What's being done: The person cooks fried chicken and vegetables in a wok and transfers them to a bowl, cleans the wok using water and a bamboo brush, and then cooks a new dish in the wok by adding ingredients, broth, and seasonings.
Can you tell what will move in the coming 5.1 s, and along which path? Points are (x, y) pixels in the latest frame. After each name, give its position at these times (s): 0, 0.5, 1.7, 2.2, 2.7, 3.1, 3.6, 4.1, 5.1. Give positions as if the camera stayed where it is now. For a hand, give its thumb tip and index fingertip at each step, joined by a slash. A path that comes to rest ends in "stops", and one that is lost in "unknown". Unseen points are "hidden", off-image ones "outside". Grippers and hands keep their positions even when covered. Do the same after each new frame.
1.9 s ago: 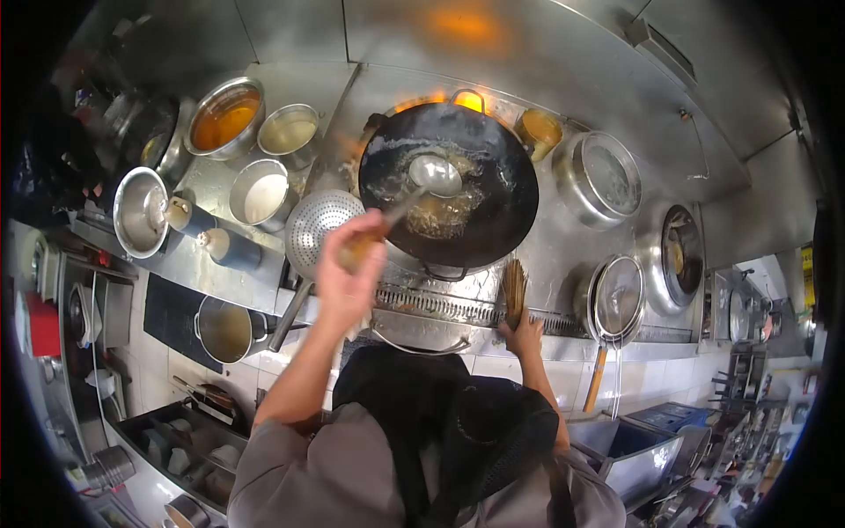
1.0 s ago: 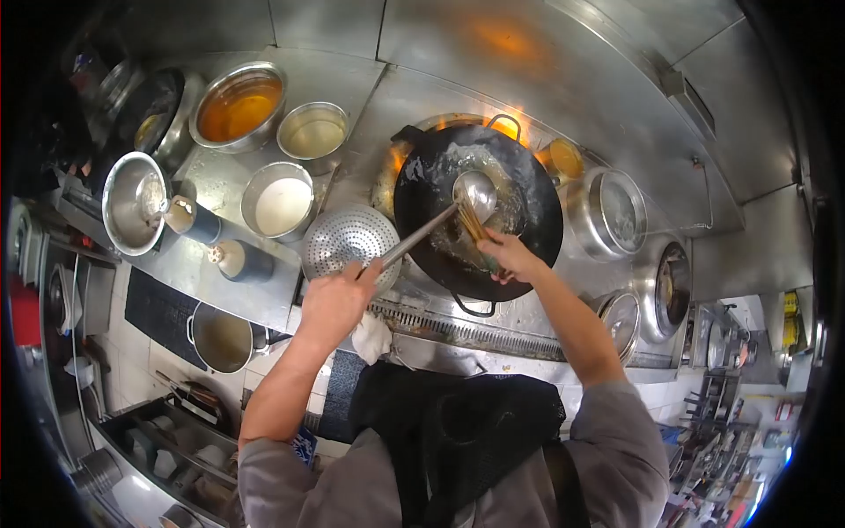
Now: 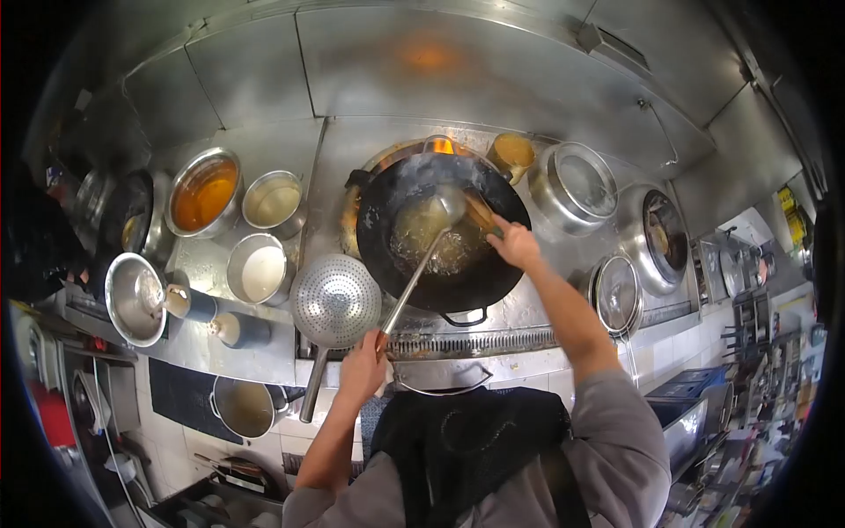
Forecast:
long steel ladle with wooden handle: (422, 264) (467, 231) hidden (549, 304) stops
bamboo wok brush: (483, 215) (537, 190) (454, 247) (439, 217) (487, 233) (492, 236) (412, 268) (457, 263) (550, 260)
white cloth: (384, 379) (384, 379) (384, 379) (371, 364) (389, 365) (438, 351) (468, 319) (448, 322) (444, 324)
left hand: (389, 347)/(379, 334) (438, 351)/(429, 334) (407, 411)/(397, 409) (376, 372)/(352, 357) (374, 358)/(377, 344) (400, 339)/(433, 324) (479, 308)/(464, 308) (457, 315)/(446, 308) (452, 318)/(440, 305)
right hand: (490, 235)/(497, 212) (549, 224)/(569, 192) (474, 259)/(466, 243) (448, 236)/(450, 217) (503, 249)/(500, 232) (507, 248)/(501, 227) (445, 284)/(440, 269) (483, 277)/(478, 250) (562, 293)/(568, 272)

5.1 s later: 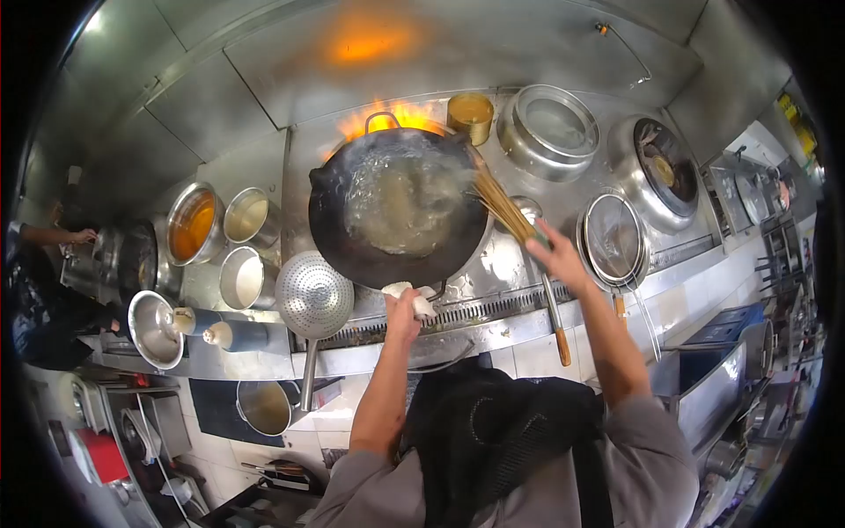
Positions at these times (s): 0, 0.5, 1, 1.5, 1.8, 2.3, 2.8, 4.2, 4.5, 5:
bamboo wok brush: (510, 214) (551, 291) (493, 201) (467, 259) (524, 136) (534, 284) (524, 226) (420, 224) (413, 110) (383, 254)
white cloth: (411, 298) (427, 313) (462, 307) (438, 290) (409, 288) (402, 292) (409, 323) (393, 292) stops
black wok: (399, 209) (392, 215) (433, 194) (435, 194) (397, 194) (395, 207) (418, 206) (389, 204) stops
left hand: (417, 291)/(405, 280) (430, 305)/(414, 297) (474, 303)/(447, 295) (448, 292)/(425, 281) (410, 287)/(392, 275) (405, 277)/(404, 273) (420, 325)/(410, 315) (395, 287)/(382, 278) stops
right hand: (527, 248)/(537, 224) (553, 323)/(567, 295) (507, 222)/(492, 214) (496, 291)/(493, 252) (530, 173)/(538, 147) (537, 326)/(553, 292) (534, 272)/(538, 242) (455, 216)/(444, 196) (401, 152)/(421, 127) (428, 237)/(424, 213)

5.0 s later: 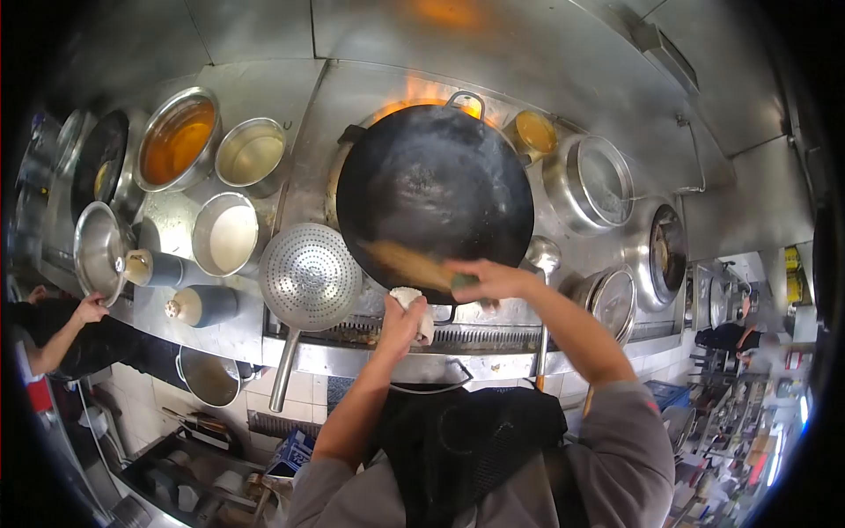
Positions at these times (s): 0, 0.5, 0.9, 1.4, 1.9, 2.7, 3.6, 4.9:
long steel ladle with wooden handle: (545, 317) (545, 317) (545, 317) (545, 317) (573, 328) (664, 291) (170, 223) (491, 310)
bamboo wok brush: (422, 269) (406, 193) (612, 192) (514, 330) (517, 338) stops
white cloth: (413, 313) (415, 310) (384, 333) (342, 363) (333, 363) stops
left hand: (422, 299)/(409, 293) (423, 301)/(410, 294) (382, 323)/(375, 311) (346, 368)/(328, 355) (352, 412)/(326, 412) (378, 452)/(370, 451) (290, 434)/(293, 432) (459, 370)/(458, 339)
right hand: (478, 267)/(475, 235) (437, 235)/(443, 205) (580, 231)/(606, 212) (519, 345)/(531, 330) (550, 336)/(563, 316) (637, 308)/(652, 268) (198, 233)/(205, 224) (523, 335)/(517, 308)

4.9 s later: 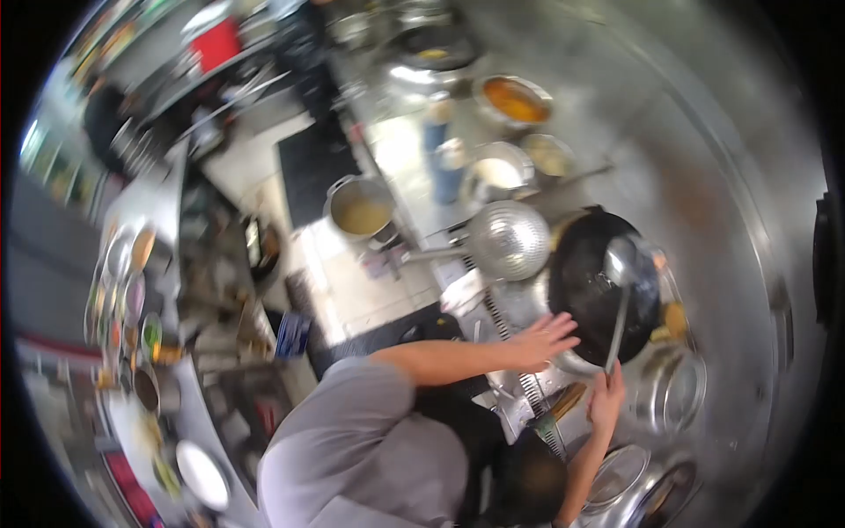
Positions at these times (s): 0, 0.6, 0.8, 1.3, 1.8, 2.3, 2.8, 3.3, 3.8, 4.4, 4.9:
long steel ladle with wooden handle: (621, 317) (583, 352) (557, 340) (511, 301) (553, 324) (585, 342) (611, 346) (593, 373) (586, 364) (579, 354) (615, 407)
small steel bowl: hidden (201, 524) (201, 524) (201, 524) (201, 524) (201, 524) (201, 524) (201, 524) (203, 522) (262, 391) (611, 276)
portion of sliced meat: hidden (201, 524) (201, 524) (201, 524) (201, 524) (201, 524) (201, 524) (201, 524) (202, 522) (264, 391) hidden
handful of chopped red onion: hidden (131, 303) (131, 303) (139, 296) (123, 296) (414, 285) (581, 283) hidden hidden hidden hidden
left hand: (543, 364)/(572, 336) (270, 310)/(262, 300) (137, 306)/(133, 304) (140, 299)/(135, 299) (126, 288)/(125, 295) (414, 282)/(414, 278) (585, 305)/(582, 291) (273, 404)/(268, 400) (205, 520)/(205, 514) (268, 421)/(255, 401) (592, 274)/(591, 269)
right hand: (602, 373)/(612, 356) (564, 385)/(585, 367) (527, 352)/(552, 334) (459, 304)/(478, 290) (551, 336)/(558, 321) (556, 395)/(579, 375) (599, 395)/(613, 373) (523, 399)/(531, 379) (499, 359)/(509, 343) (562, 388)/(577, 372) (593, 455)/(610, 433)

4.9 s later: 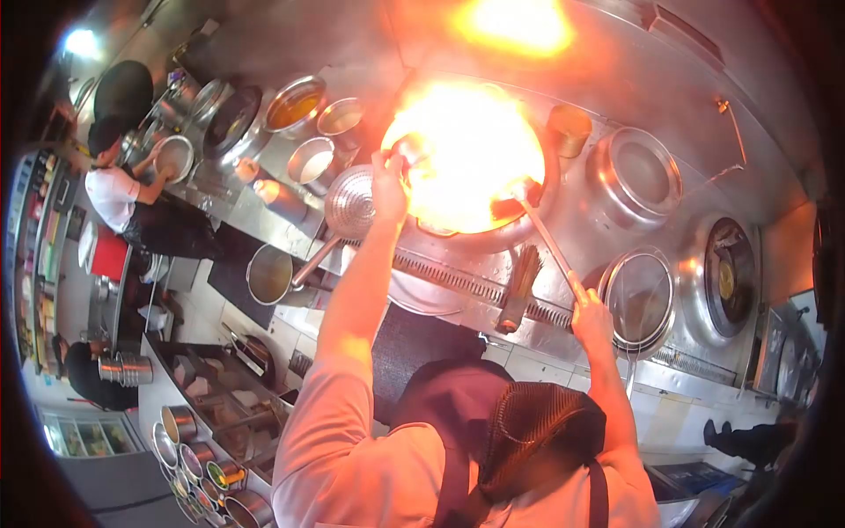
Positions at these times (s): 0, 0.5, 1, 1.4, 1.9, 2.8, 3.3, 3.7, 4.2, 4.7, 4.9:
long steel ladle with wooden handle: (552, 248) (538, 201) (515, 234) (518, 240) (523, 251) (520, 233) (505, 525) outside outside stops
small steel bowl: (407, 156) (421, 148) (250, 446) outside hidden hidden outside stops
left hand: (404, 167)/(399, 165) (416, 164)/(405, 161) (273, 451)/(271, 449) outside (281, 402)/(275, 396) (410, 250)/(415, 217) (413, 241)/(424, 212) (449, 392)/(468, 385) (438, 446)/(453, 442) (439, 438)/(452, 433) (436, 426)/(450, 422)
right hand: (581, 306)/(575, 273) (572, 277)/(572, 244) (477, 249)/(475, 225) (440, 265)/(432, 241) (565, 286)/(559, 250) (509, 297)/(524, 276) (442, 507)/(469, 507) outside outside outside outside

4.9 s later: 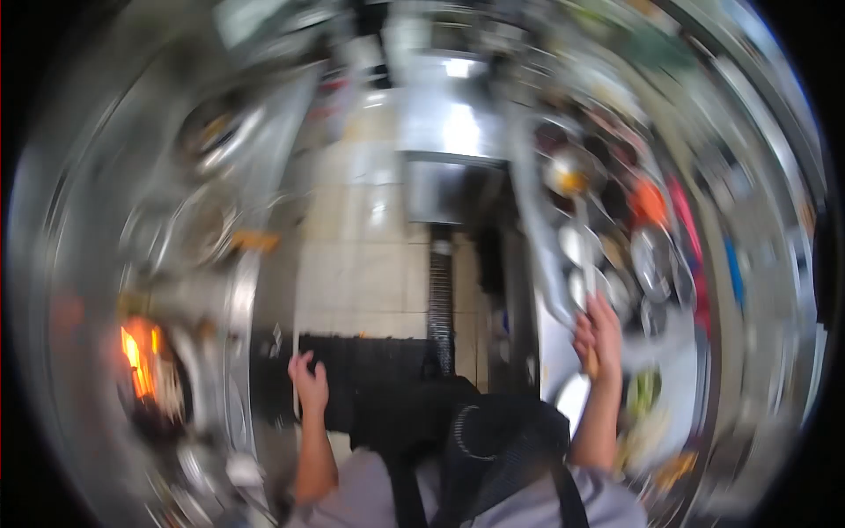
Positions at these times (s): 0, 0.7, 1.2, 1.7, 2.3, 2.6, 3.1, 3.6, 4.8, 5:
long steel ladle with wooden handle: (584, 251) (156, 376) (168, 387) (154, 358) (152, 373) (153, 371) (147, 390) outside outside (199, 519)
left hand: (319, 367)/(310, 356) (196, 422)/(177, 418) (196, 432)/(173, 428) (198, 419)/(175, 420) (195, 411)/(172, 410) (196, 412)/(171, 410) (224, 445)/(203, 445) outside outside outside
right hand: (593, 299)/(588, 289) (175, 382)/(178, 370) (186, 368)/(171, 371) (166, 331)/(153, 334) (166, 364)/(160, 361) (166, 356)/(154, 358) (191, 384)/(173, 376) (321, 527)/(310, 525) outside (190, 497)/(194, 498)

